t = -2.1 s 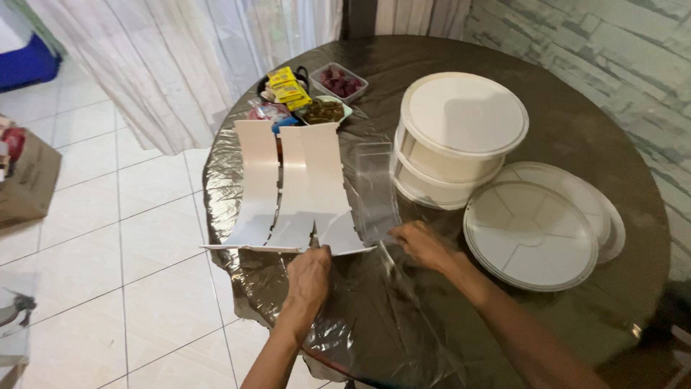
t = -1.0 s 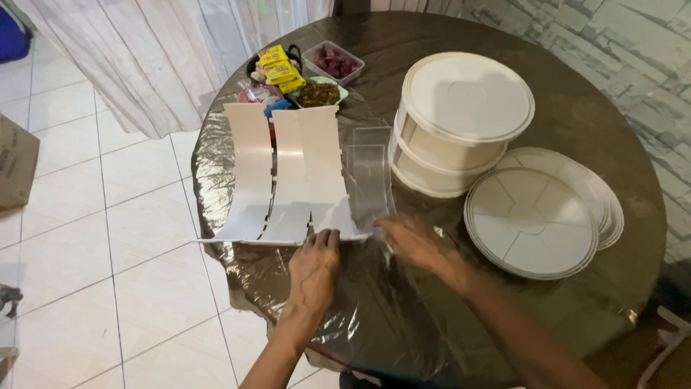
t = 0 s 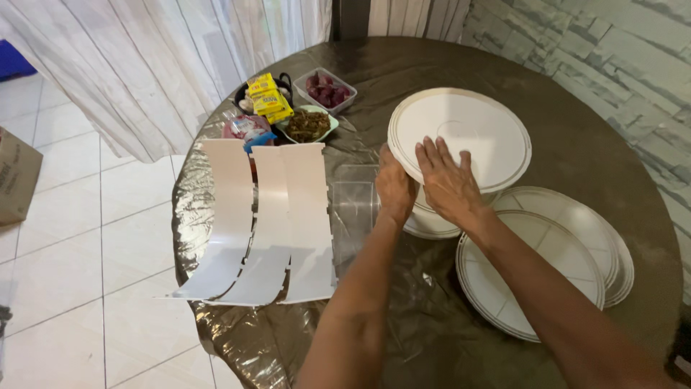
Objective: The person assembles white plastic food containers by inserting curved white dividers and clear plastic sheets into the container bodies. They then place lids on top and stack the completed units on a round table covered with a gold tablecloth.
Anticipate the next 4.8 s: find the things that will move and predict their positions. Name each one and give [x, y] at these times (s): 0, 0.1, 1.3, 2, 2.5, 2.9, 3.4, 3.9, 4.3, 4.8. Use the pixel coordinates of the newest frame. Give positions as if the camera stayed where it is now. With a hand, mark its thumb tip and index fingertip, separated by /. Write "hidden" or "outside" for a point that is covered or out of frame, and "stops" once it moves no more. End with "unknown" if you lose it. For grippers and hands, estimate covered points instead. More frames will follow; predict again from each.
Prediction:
white round lid: [460, 139] [459, 136] [457, 138] [457, 112] [461, 127] [465, 119] [464, 133] [473, 131] [476, 133] [469, 130]
white tiered container body: [437, 211] [437, 211] [437, 211] [434, 185] [445, 196] [449, 193] [446, 204] [436, 209] [432, 212] [444, 207]
left hand: [413, 162]/[390, 144] [411, 161]/[389, 140] [520, 167]/[516, 161] [513, 160]/[509, 153] [442, 128]/[452, 126] [442, 131]/[452, 128] [433, 134]/[444, 131] [420, 144]/[432, 141] stops
right hand: [433, 181]/[423, 146] [436, 177]/[420, 142] [512, 143]/[521, 150] [526, 93]/[527, 101] [511, 123]/[504, 122] [515, 111]/[509, 116] [520, 129]/[516, 134] [477, 161]/[470, 161] [476, 182]/[480, 167] [470, 76]/[475, 64]

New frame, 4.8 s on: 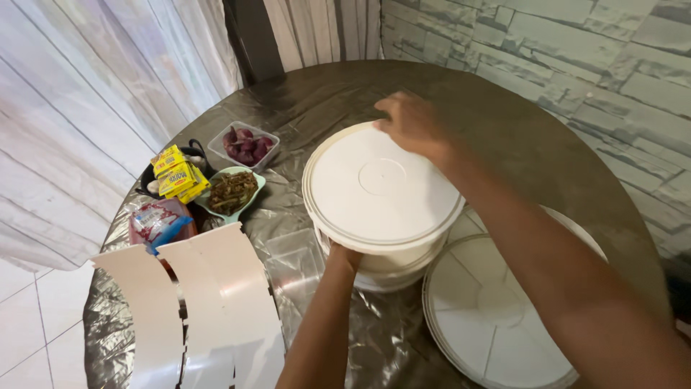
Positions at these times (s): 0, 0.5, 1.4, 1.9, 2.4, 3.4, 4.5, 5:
white round lid: [383, 184] [376, 190] [393, 209] [388, 195] [384, 189] [398, 182] [390, 181] [387, 176]
white tiered container body: [383, 265] [380, 267] [385, 276] [388, 282] [375, 280] [385, 265] [372, 265] [372, 265]
left hand: [349, 199]/[364, 191] [348, 202]/[364, 195] [347, 204]/[363, 195] [336, 220]/[353, 204] [315, 209]/[331, 196] [368, 204]/[362, 190] [316, 160]/[309, 161] [301, 181]/[317, 156]
right hand: [372, 123]/[375, 108] [344, 137]/[344, 131] [356, 135]/[357, 127] [349, 143]/[353, 120] [369, 268]/[335, 222] [392, 239]/[362, 217] [426, 132]/[439, 141] [431, 134]/[435, 147]

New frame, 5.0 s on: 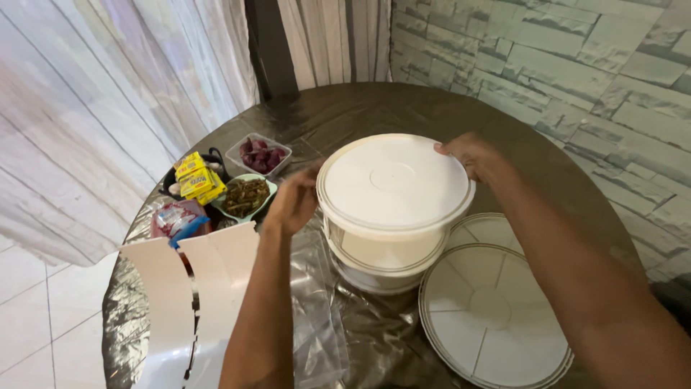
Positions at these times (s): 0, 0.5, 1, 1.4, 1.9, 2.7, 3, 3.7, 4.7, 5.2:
white round lid: [395, 183] [396, 183] [403, 189] [393, 181] [388, 193] [417, 132] [575, 168] [505, 300] [535, 254] [537, 240]
stack of white round trays: [493, 306] [493, 306] [493, 306] [493, 306] [493, 306] [493, 306] [493, 306] [493, 306] [536, 276] [537, 261]
curved white divider panel: hidden hidden hidden hidden hidden [345, 217] [415, 156] [398, 155] stops
left hand: [316, 184]/[331, 161] [328, 186]/[335, 172] [339, 168]/[343, 153] [338, 180]/[339, 164] [338, 191]/[340, 176] [342, 179]/[347, 164] [350, 176]/[349, 161] [444, 338]/[425, 312] [507, 269]/[479, 262] [510, 273]/[483, 248]
right hand: [437, 145]/[441, 157] [435, 147]/[442, 159] [439, 141]/[443, 148] [433, 144]/[440, 160] [429, 151]/[437, 163] [463, 68]/[467, 81] [658, 116]/[668, 127] [555, 274]/[567, 268] [575, 249]/[567, 253] [569, 246]/[586, 252]

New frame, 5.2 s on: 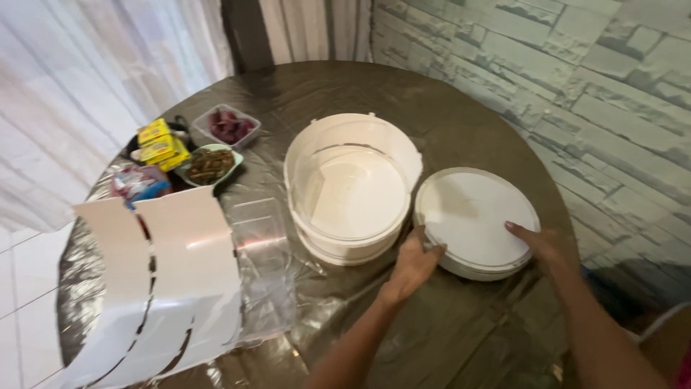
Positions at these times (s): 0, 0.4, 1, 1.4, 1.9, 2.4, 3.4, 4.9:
nested curved white divider panels: [194, 274] [194, 274] [194, 274] [194, 274] [172, 276] [161, 283] stops
clear curved plastic sheet: [329, 205] [333, 198] [321, 134] [238, 266] [253, 271] stops
clear curved plastic sheet: [262, 270] [262, 270] [243, 271] [234, 277] hidden hidden hidden hidden
left hand: [442, 245]/[423, 223] [353, 240]/[338, 217] [250, 279]/[251, 261] [220, 366]/[214, 350] [197, 367]/[213, 324] [298, 191]/[283, 207] [299, 211]/[299, 206] [352, 229]/[344, 208]
right hand: [510, 226]/[526, 233] [339, 206]/[349, 191] [312, 239]/[312, 222] [254, 338]/[233, 320] [281, 295]/[288, 277] [366, 189]/[386, 170] [408, 183]/[416, 183] [292, 205]/[308, 203]

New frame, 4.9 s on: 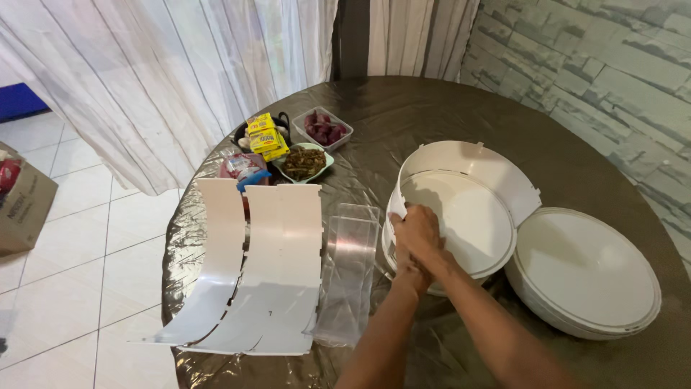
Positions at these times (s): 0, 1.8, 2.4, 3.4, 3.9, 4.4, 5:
left hand: [438, 250]/[431, 226] [440, 246]/[433, 230] [441, 245]/[434, 226] [307, 276]/[265, 259] [380, 238]/[358, 233] [393, 220]/[390, 214] [395, 227]/[390, 214]
right hand: [389, 214]/[403, 215] [393, 208]/[404, 209] [394, 207]/[405, 212] [375, 294]/[384, 254] [398, 249]/[401, 231] [397, 254]/[398, 230] [401, 250]/[398, 225]

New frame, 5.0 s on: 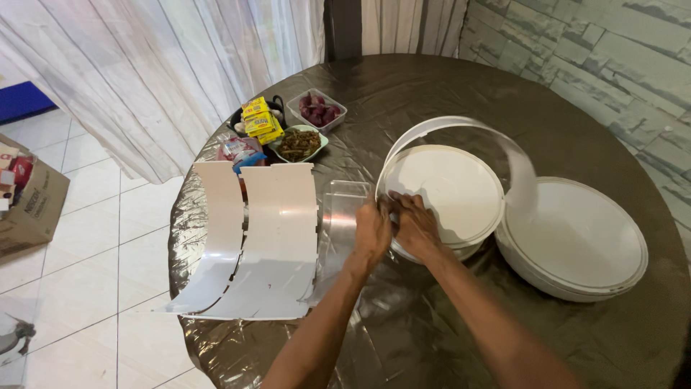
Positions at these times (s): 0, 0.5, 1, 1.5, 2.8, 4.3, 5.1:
curved white divider panel: [459, 122] [416, 79] [309, 149] [257, 218] [267, 251] [261, 246] [270, 248]
curved white divider panel: [221, 240] [221, 240] [221, 240] [221, 240] [221, 240] [215, 231] [207, 248]
clear curved plastic sheet: [342, 227] [342, 227] [342, 227] [351, 232] [343, 250] stops
left hand: [381, 200]/[377, 188] [349, 212]/[354, 203] [287, 276]/[284, 253] [251, 294]/[245, 268] [194, 313]/[174, 316] [181, 285]/[155, 286] [389, 322]/[387, 304]
right hand: [389, 223]/[386, 199] [400, 213]/[399, 198] [372, 273]/[370, 279] [373, 267]/[369, 266] [296, 349]/[292, 293] [294, 338]/[273, 318] [425, 253]/[414, 212]

